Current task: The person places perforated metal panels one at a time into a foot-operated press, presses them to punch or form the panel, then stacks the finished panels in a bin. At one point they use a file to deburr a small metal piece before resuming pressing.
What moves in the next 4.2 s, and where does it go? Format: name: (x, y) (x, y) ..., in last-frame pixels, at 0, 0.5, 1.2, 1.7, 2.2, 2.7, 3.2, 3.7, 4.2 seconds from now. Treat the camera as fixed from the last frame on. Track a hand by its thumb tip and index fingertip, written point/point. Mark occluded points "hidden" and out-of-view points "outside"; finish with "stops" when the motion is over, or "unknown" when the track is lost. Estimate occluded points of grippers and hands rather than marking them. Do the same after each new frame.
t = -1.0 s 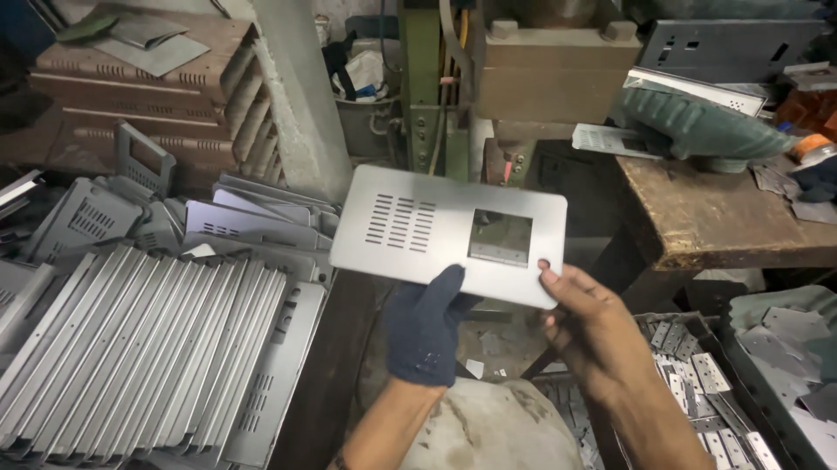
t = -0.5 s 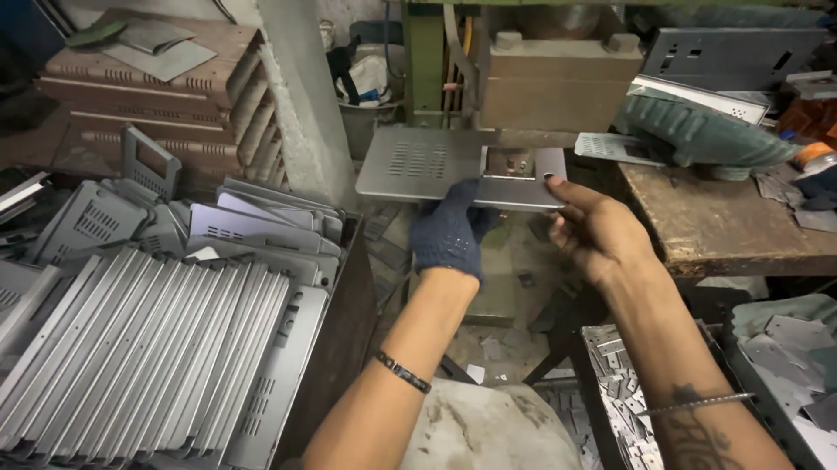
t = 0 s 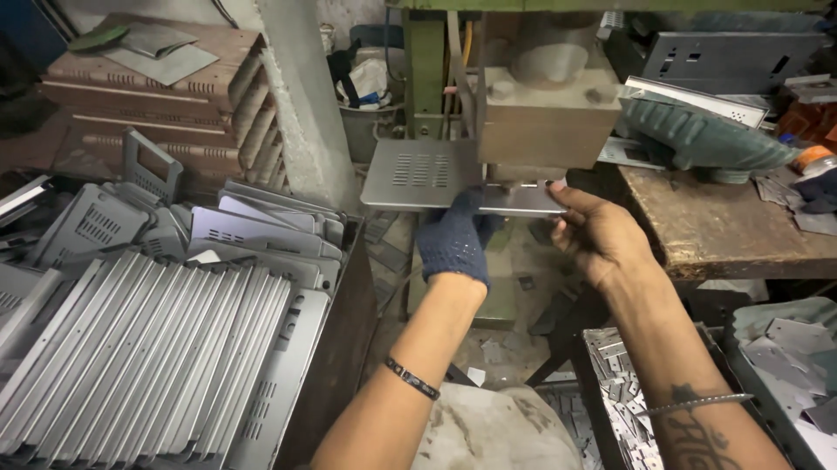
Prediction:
perforated grey metal panel with square cutout: (464, 178) (464, 178) (481, 174) (479, 177) (456, 176) (460, 175) (454, 165) (455, 155) (457, 168)
left hand: (472, 192)/(460, 181) (393, 191)/(395, 182) (414, 183)/(409, 170) (413, 182)/(410, 170) (391, 186)/(387, 175) (392, 182)/(391, 170) (404, 173)/(407, 155) (414, 169)/(405, 157) (420, 193)/(409, 172)
right hand: (561, 186)/(556, 191) (561, 188)/(560, 191) (575, 193)/(572, 200) (575, 200)/(573, 202) (553, 189)/(548, 192) (552, 187)/(546, 193) (554, 186)/(549, 195) (562, 168)/(560, 177) (555, 205)/(550, 209)

